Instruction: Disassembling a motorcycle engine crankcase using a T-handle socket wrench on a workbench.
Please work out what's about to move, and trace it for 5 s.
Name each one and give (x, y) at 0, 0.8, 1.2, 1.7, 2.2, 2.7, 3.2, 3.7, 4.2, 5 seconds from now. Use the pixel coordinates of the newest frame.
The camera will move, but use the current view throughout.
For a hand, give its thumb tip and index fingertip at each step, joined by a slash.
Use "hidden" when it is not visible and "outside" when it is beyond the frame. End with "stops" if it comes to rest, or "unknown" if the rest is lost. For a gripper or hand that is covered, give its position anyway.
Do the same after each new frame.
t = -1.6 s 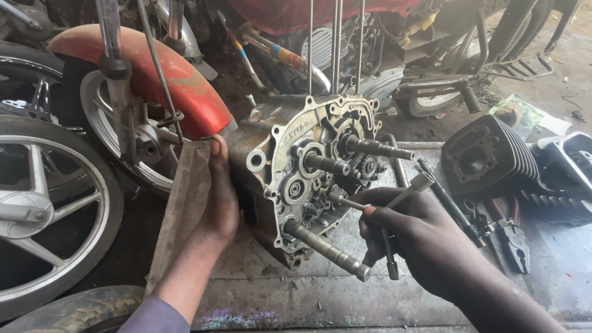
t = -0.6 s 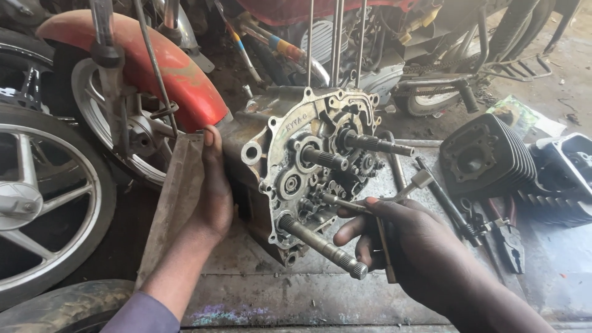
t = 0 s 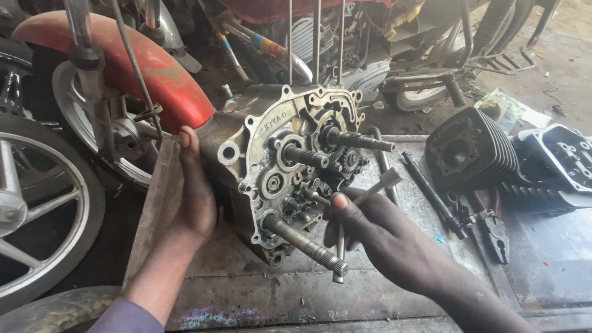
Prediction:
three-way metal socket wrench: (343, 207) (355, 215) (353, 207) (364, 210) (354, 212) (361, 210) (361, 199) (358, 197) (362, 190) (355, 208)
left hand: (181, 130)/(242, 115) (178, 131)/(247, 117) (179, 130)/(245, 117) (179, 131)/(252, 122) (180, 129)/(250, 114) (177, 131)/(252, 121) (177, 129)/(252, 121) (177, 131)/(248, 117) (180, 131)/(249, 115) (180, 131)/(241, 112)
right hand: (335, 198)/(327, 243) (342, 213)/(348, 252) (351, 202)/(328, 224) (349, 215)/(367, 231) (345, 206)/(347, 235) (362, 247)/(327, 195) (321, 228)/(325, 185) (374, 209)/(403, 146) (375, 201)/(404, 162) (349, 198)/(341, 231)

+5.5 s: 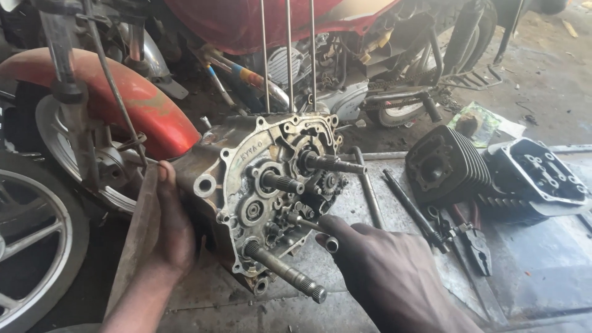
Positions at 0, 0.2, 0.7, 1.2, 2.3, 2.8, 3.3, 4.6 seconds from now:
left hand: (159, 164)/(224, 151) (159, 166)/(223, 151) (156, 164)/(228, 150) (157, 163)/(231, 151) (154, 165)/(214, 145) (161, 167)/(216, 144) (158, 168)/(214, 140) (165, 167)/(228, 153)
right hand: (355, 247)/(318, 225) (324, 249)/(320, 217) (325, 231)/(313, 248) (313, 247)/(330, 251) (323, 240)/(319, 252) (333, 221)/(330, 264) (329, 238)/(345, 274) (340, 225)/(342, 237)

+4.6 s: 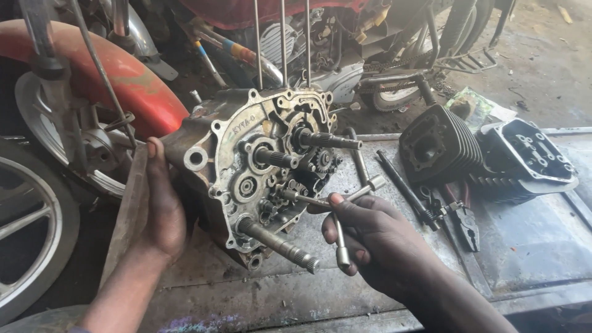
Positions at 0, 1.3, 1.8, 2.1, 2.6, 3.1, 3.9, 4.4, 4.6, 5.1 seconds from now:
left hand: (150, 141)/(217, 129) (164, 144)/(208, 112) (158, 147)/(207, 111) (153, 159)/(200, 127) (260, 183)/(238, 119) (250, 187)/(223, 134) (252, 185)/(231, 132) (247, 188)/(218, 137) (249, 187)/(217, 135) (252, 186)/(224, 132)
right hand: (331, 201)/(333, 213) (316, 200)/(316, 236) (317, 213)/(308, 228) (320, 199)/(329, 250) (325, 199)/(329, 213) (317, 213)/(318, 246) (323, 206)/(330, 252) (329, 202)/(305, 213) (317, 212)/(318, 226) (326, 203)/(324, 236)

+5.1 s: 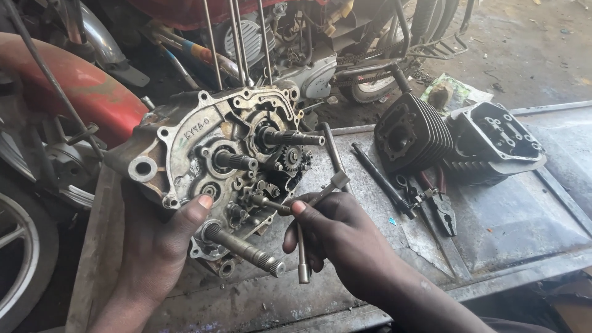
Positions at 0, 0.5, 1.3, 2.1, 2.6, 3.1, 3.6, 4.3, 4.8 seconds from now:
right hand: (291, 205)/(291, 239) (301, 236)/(274, 206) (290, 210)/(285, 226) (298, 197)/(305, 222) (296, 202)/(297, 214) (285, 222)/(291, 253) (294, 202)/(295, 238) (296, 203)/(295, 219) (294, 219)/(281, 213)

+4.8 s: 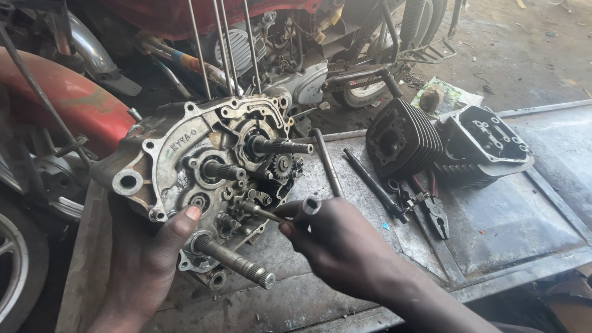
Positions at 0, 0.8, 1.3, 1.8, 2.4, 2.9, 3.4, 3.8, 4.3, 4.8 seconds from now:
right hand: (283, 228)/(271, 221) (280, 222)/(271, 224) (285, 209)/(285, 245) (286, 227)/(273, 228) (291, 209)/(292, 219) (289, 223)/(285, 245) (287, 207)/(287, 222) (279, 225)/(272, 219) (289, 208)/(291, 233) (284, 228)/(272, 222)

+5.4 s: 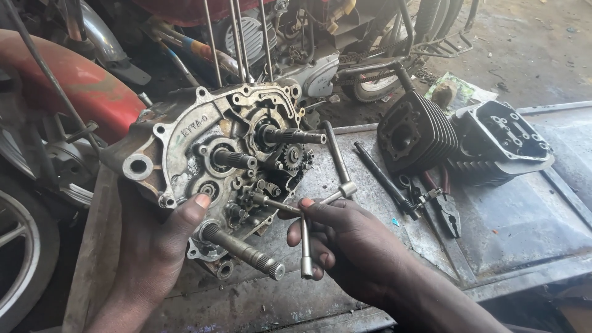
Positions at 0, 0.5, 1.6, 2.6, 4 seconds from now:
right hand: (298, 204)/(299, 223) (293, 221)/(302, 256) (291, 209)/(298, 259) (298, 208)/(289, 218) (293, 207)/(299, 251)

